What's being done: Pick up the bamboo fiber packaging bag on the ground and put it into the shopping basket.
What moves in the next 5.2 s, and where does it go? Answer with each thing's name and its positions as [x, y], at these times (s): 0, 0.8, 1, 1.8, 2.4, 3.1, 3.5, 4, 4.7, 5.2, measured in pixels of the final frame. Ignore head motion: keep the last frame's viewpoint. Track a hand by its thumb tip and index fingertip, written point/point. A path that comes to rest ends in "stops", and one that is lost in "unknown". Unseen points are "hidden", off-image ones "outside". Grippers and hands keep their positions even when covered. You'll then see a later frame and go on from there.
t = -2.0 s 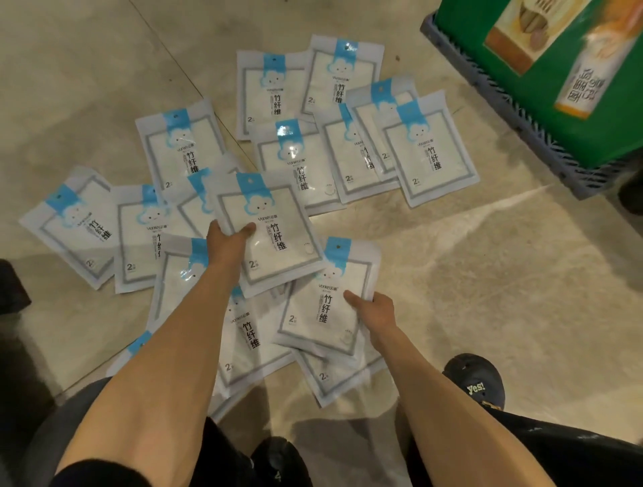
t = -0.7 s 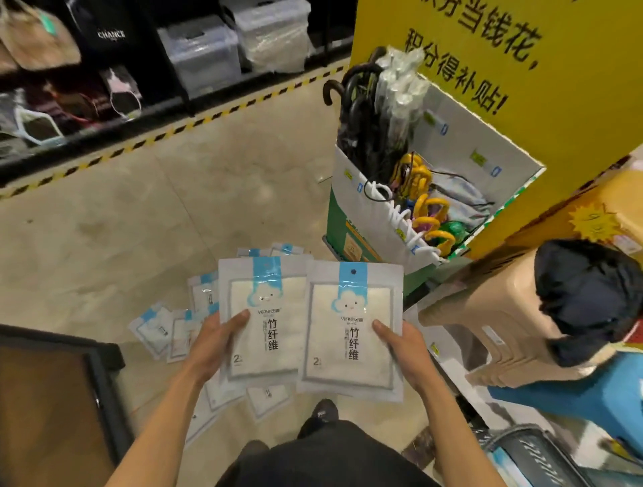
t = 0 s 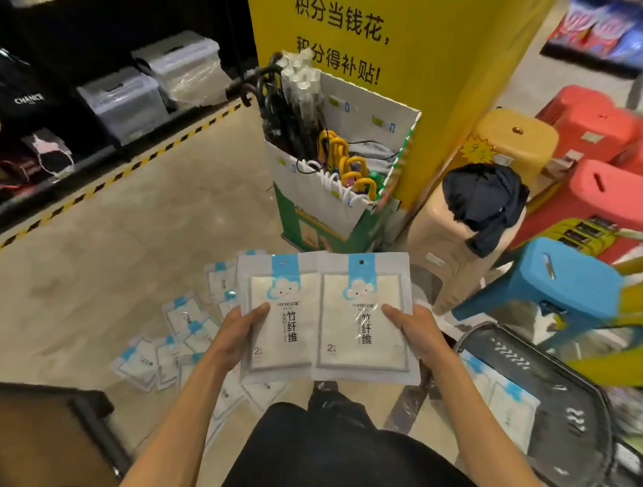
white and blue bamboo fiber bag: [281, 316] [435, 404] [483, 420] [514, 402] [485, 388] [457, 383] stops
white and blue bamboo fiber bag: [364, 317] [545, 463] [605, 486] [624, 460] [550, 425] [506, 416] [504, 416] stops
left hand: [268, 308]/[272, 306] [441, 400]/[437, 391] [495, 415]/[486, 408] [525, 388]/[512, 389] [491, 377]/[488, 378] [459, 377]/[451, 373] [461, 371]/[443, 367] [470, 377]/[464, 367] [520, 338]/[504, 317] [395, 393]/[368, 377]
right hand: [383, 307]/[383, 303] outside/[586, 465] outside outside [573, 432]/[572, 434] [519, 419]/[520, 422] [519, 420]/[522, 427] [532, 425]/[539, 421] [594, 361]/[590, 344] [497, 348]/[486, 324]

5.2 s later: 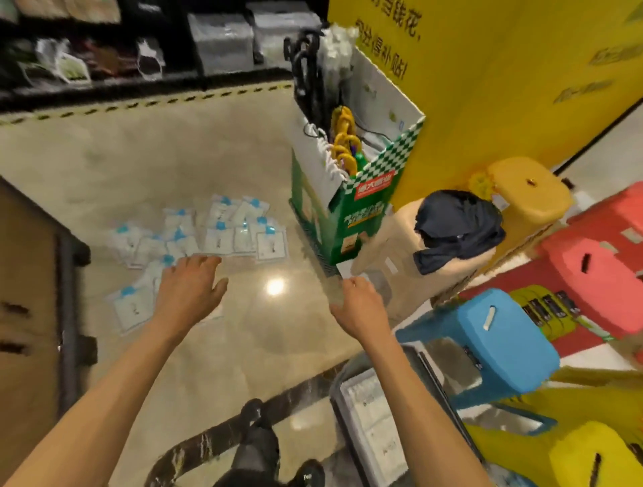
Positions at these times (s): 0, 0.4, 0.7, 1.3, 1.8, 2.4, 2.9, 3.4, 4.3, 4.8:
white and blue bamboo fiber bag: [170, 290] [170, 290] [170, 290] [170, 290] [170, 290] [170, 290] [170, 290] [167, 291] [83, 252] [79, 229]
white and blue bamboo fiber bag: [204, 302] [204, 302] [204, 302] [204, 302] [204, 302] [204, 302] [204, 302] [202, 301] [134, 252] [138, 251]
left hand: [223, 284]/[213, 265] [115, 266]/[101, 243] [85, 257]/[72, 239] [69, 216]/[59, 210] [99, 234]/[93, 231] [149, 287]/[143, 284] [163, 291]/[144, 290] [162, 290]/[153, 292] [72, 246]/[80, 248] [67, 215]/[88, 223]
right hand: [332, 301]/[342, 284] [235, 259]/[244, 238] [188, 250]/[194, 232] [154, 201]/[162, 189] [168, 225]/[179, 218] [203, 289]/[214, 282] [207, 299]/[225, 292] [207, 298]/[217, 301] [145, 251]/[153, 248] [158, 252]/[166, 249]

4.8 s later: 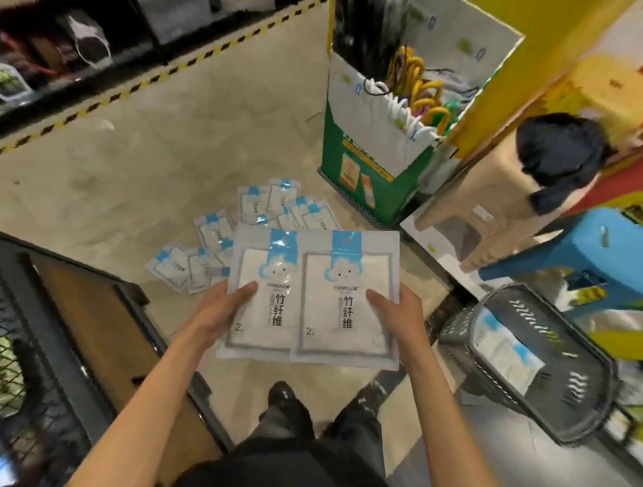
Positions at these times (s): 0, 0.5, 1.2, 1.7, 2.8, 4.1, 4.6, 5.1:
white and blue bamboo fiber bag: [266, 294] [461, 332] [585, 382] [599, 353] [504, 339] [480, 339] stops
white and blue bamboo fiber bag: [347, 298] [553, 373] outside outside [536, 374] [514, 372] stops
left hand: [264, 286]/[260, 282] [441, 316]/[435, 311] [573, 363]/[563, 359] [582, 338]/[578, 338] [498, 330]/[497, 332] [488, 327]/[481, 321] [539, 299]/[528, 281] [496, 303]/[473, 289]
right hand: [370, 293]/[373, 286] [584, 376]/[580, 364] outside outside [550, 384]/[546, 384] [534, 377]/[541, 377] [601, 323]/[601, 312] [563, 272]/[553, 250]

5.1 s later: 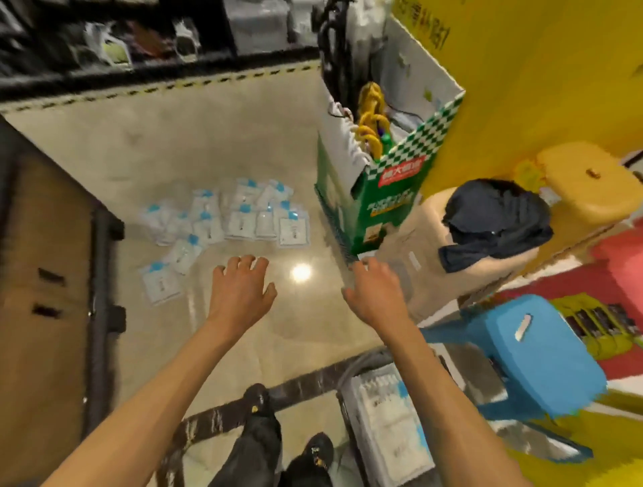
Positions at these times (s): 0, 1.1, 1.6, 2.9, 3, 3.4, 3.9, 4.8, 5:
white and blue bamboo fiber bag: [161, 281] [161, 281] [161, 281] [161, 281] [161, 281] [159, 283] [133, 267] [94, 165] [89, 147]
white and blue bamboo fiber bag: [184, 254] [184, 254] [184, 254] [184, 254] [183, 251] [184, 252] [171, 237] [159, 153] [161, 142]
left hand: [270, 289]/[260, 270] [10, 228]/outside [18, 196]/[4, 194] [154, 283]/[138, 288] [155, 282]/[137, 288] [152, 282]/[142, 290] [126, 265]/[125, 267] [76, 159]/[87, 167] [67, 136]/[83, 146]
right hand: [345, 284]/[355, 265] [113, 197]/[121, 182] [111, 168]/[120, 160] [184, 257]/[202, 255] [183, 257]/[202, 255] [184, 256]/[193, 259] [175, 236]/[177, 235] [171, 144]/[175, 150] [174, 135]/[178, 140]

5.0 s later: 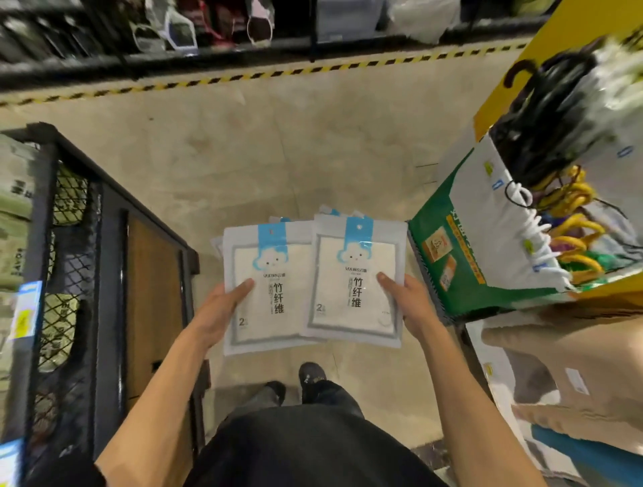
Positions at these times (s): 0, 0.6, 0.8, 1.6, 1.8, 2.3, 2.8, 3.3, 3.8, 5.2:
white and blue bamboo fiber bag: [271, 287] [295, 334] [325, 374] outside outside outside outside outside outside outside
white and blue bamboo fiber bag: [356, 280] [382, 404] outside outside outside outside outside outside outside outside
left hand: [254, 284]/[260, 281] [282, 322]/[290, 314] [310, 357]/[319, 351] outside outside outside outside outside outside outside
right hand: [379, 277]/[376, 276] [410, 413]/[415, 401] outside outside outside outside outside outside outside outside

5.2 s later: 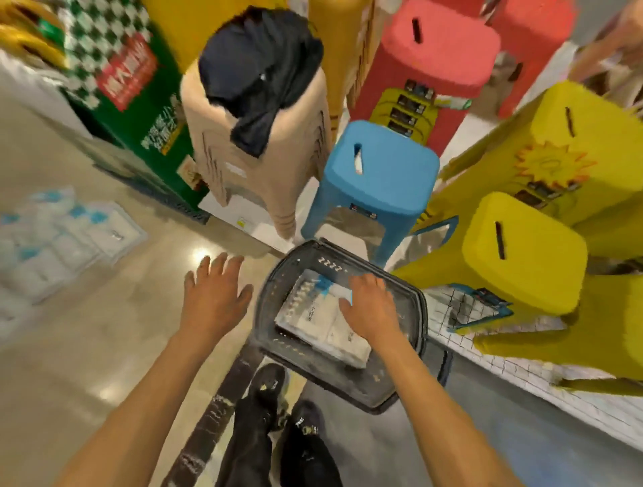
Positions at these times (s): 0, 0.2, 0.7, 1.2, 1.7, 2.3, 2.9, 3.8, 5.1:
white and blue bamboo fiber bag: [69, 249] [69, 249] [69, 249] [69, 249] [69, 249] [69, 249] [69, 249] [69, 249] outside
white and blue bamboo fiber bag: [113, 232] [113, 232] [113, 232] [113, 232] [113, 232] [113, 232] [113, 232] [113, 232] outside
left hand: [248, 284]/[238, 257] [149, 279]/[128, 249] outside outside outside outside outside [67, 247]/[46, 256] outside
right hand: [342, 295]/[352, 278] [279, 263]/[287, 240] outside outside outside outside [49, 195]/[62, 184] [110, 227]/[129, 214] outside

